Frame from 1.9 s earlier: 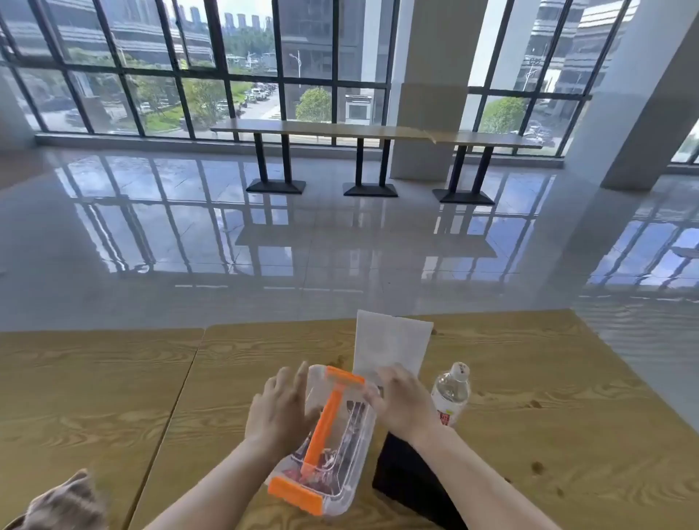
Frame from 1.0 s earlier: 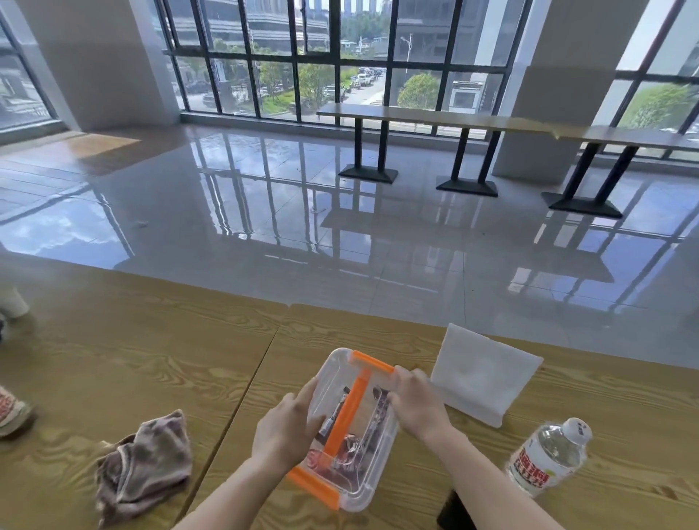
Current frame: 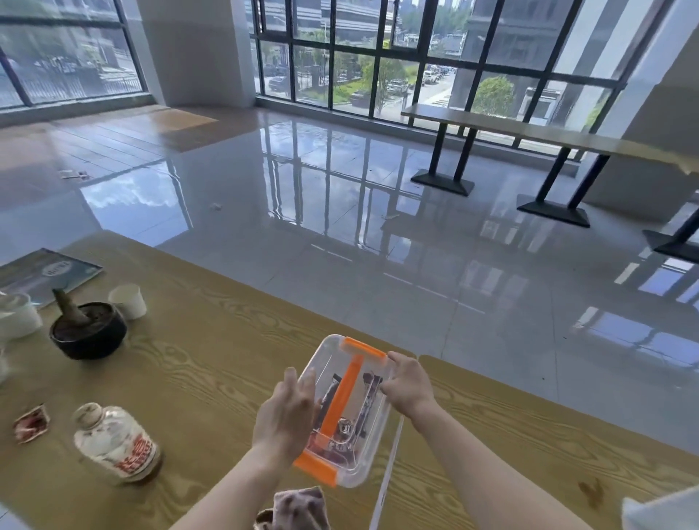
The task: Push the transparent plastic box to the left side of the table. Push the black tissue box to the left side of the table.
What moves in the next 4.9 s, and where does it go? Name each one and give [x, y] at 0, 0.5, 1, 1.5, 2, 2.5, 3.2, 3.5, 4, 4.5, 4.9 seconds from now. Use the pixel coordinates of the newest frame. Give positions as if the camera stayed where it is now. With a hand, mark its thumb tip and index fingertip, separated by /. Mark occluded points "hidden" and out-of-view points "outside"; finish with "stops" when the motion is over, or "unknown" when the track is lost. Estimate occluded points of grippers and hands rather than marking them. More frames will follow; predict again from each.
transparent plastic box with orange handle: [344, 409] [318, 397] [294, 390] [270, 383] [265, 378] [255, 372] stops
left hand: [318, 404]/[309, 371] [286, 412]/[277, 372] [269, 384]/[262, 358] [238, 373]/[241, 351] [276, 367]/[267, 339] [343, 389]/[336, 353] [536, 502]/[525, 448] outside outside outside outside
right hand: [392, 388]/[389, 367] [356, 368]/[354, 349] [332, 360]/[334, 344] [302, 361]/[301, 339] [312, 357]/[321, 333] [380, 390]/[390, 354] outside/[619, 494] outside outside outside outside

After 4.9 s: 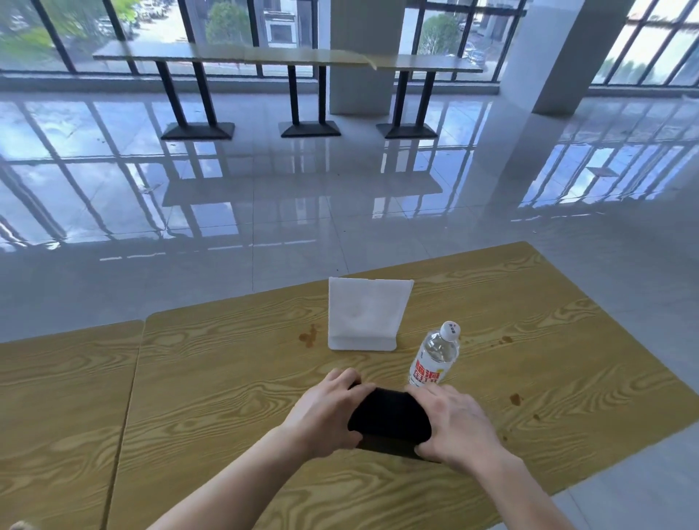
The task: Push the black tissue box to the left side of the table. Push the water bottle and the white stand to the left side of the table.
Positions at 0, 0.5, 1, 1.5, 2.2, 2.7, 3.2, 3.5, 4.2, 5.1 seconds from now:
black tissue box: [389, 421] [247, 407] [111, 380] [61, 356] [69, 360] [63, 352] stops
left hand: [360, 431]/[375, 386] [217, 427]/[229, 376] [66, 404]/[72, 360] outside/[16, 331] [10, 360]/[25, 322] [68, 349]/[69, 311] [149, 353]/[145, 313] [242, 357]/[239, 315] [363, 309]/[365, 275] [342, 293]/[352, 297]
right hand: [417, 445]/[406, 391] [278, 414]/[261, 374] [135, 377]/[116, 351] [66, 355]/[59, 327] [56, 358]/[60, 322] [105, 338]/[114, 303] [193, 347]/[203, 308] [279, 351]/[291, 312] [436, 330]/[443, 294] [438, 334]/[442, 327]

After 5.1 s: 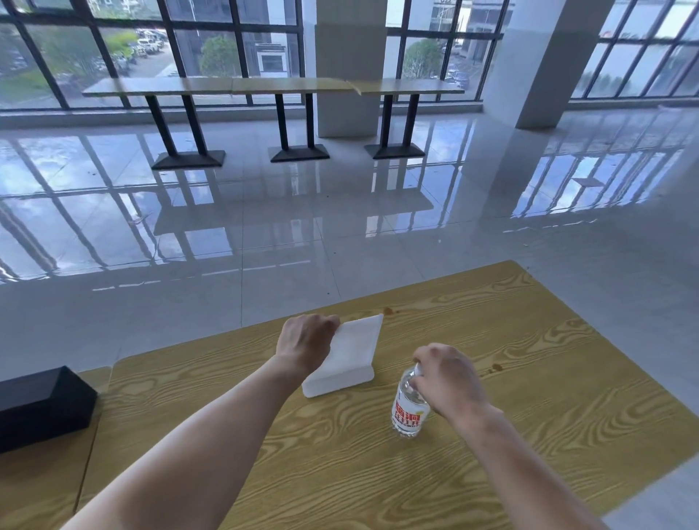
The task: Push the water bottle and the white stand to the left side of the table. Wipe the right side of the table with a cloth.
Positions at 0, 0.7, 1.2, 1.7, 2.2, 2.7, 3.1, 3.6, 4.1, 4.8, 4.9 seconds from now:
white stand: [345, 355] [275, 364] [132, 422] outside outside outside outside outside stops
clear water bottle with white cap: [412, 400] [352, 397] [224, 408] [81, 443] [18, 460] [24, 460] stops
left hand: [312, 333]/[322, 337] [222, 348]/[228, 347] [9, 443]/[9, 447] outside outside outside outside outside outside outside outside
right hand: [414, 374]/[419, 366] [349, 369]/[350, 360] [197, 381]/[195, 371] [25, 423]/[18, 413] outside outside outside outside outside outside outside

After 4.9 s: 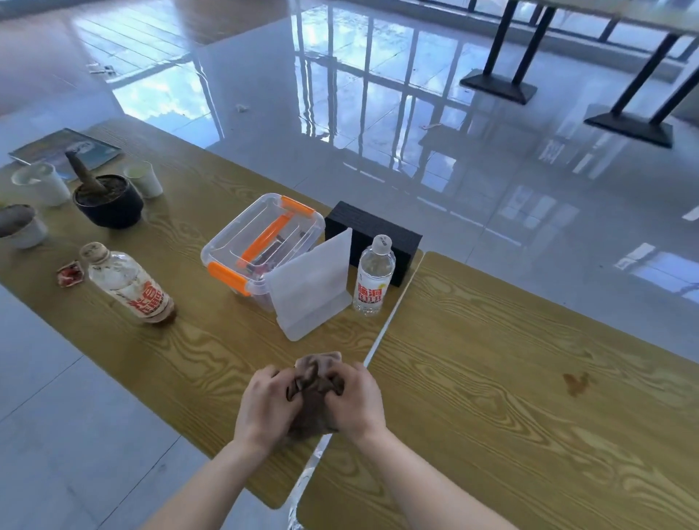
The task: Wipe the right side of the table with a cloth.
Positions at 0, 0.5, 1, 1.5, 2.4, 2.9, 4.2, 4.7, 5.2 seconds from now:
gray-brown cloth: [313, 393] [486, 461] outside outside outside outside outside outside outside
left hand: [294, 397]/[299, 381] [479, 461]/[489, 448] outside outside/[575, 509] outside outside outside stops
right hand: [332, 390]/[325, 379] [531, 482]/[519, 463] outside outside outside outside outside outside outside

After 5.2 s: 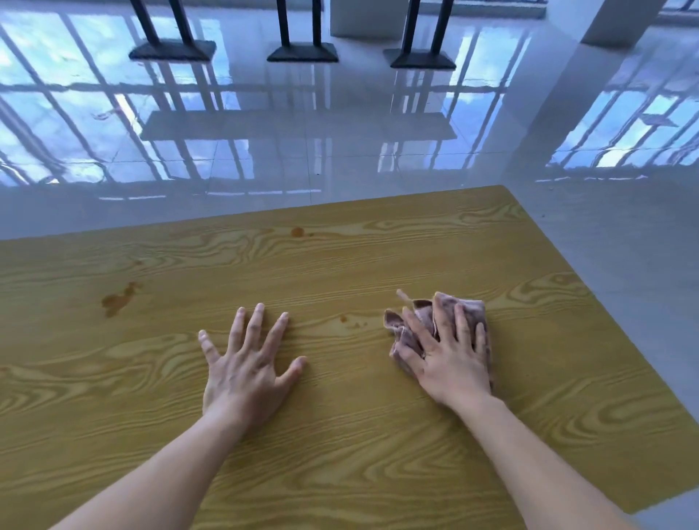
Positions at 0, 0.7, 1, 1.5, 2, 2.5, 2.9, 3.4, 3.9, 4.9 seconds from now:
gray-brown cloth: [440, 339] [365, 386] [371, 320] [393, 337] [400, 294] [363, 267] [351, 265] [336, 262] [319, 275] [238, 318]
left hand: [303, 355]/[283, 311] [285, 349]/[277, 315] [285, 348]/[277, 315] [304, 321]/[287, 299] [316, 300]/[292, 270] [316, 302]/[293, 269] [297, 300]/[282, 270] [269, 304]/[252, 276] [264, 305]/[251, 278] [112, 363]/[64, 340]
right hand: [401, 343]/[411, 307] [326, 425]/[325, 372] [325, 330]/[337, 294] [353, 362]/[355, 319] [368, 319]/[366, 282] [336, 288]/[330, 258] [320, 282]/[322, 249] [303, 284]/[305, 250] [289, 303]/[282, 270] [207, 364]/[194, 324]

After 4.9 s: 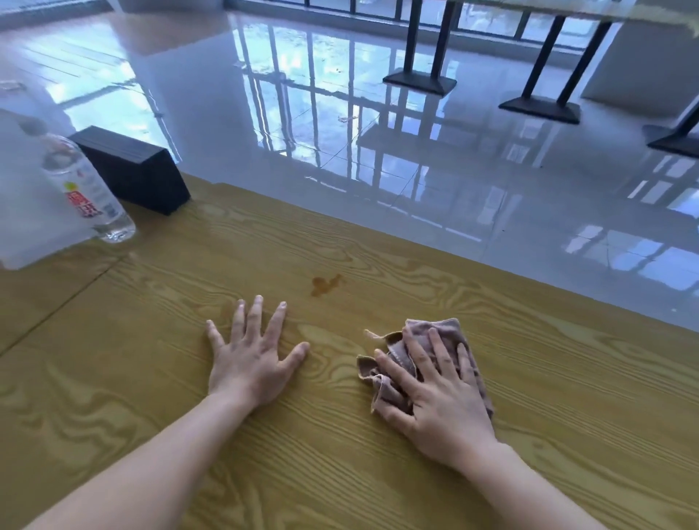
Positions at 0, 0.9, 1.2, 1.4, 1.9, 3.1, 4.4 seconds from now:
gray-brown cloth: [426, 369] [375, 349] [383, 301] [380, 346] [387, 349] [321, 295] [326, 265]
left hand: [304, 341]/[279, 299] [282, 326]/[273, 291] [279, 328]/[265, 286] [279, 327]/[264, 286] [279, 327]/[263, 286] [258, 318]/[260, 295] [180, 326]/[168, 290]
right hand: [379, 398]/[381, 348] [333, 378]/[336, 334] [339, 305]/[351, 275] [339, 369]/[346, 327] [346, 368]/[354, 326] [279, 310]/[287, 275] [286, 265]/[304, 240]

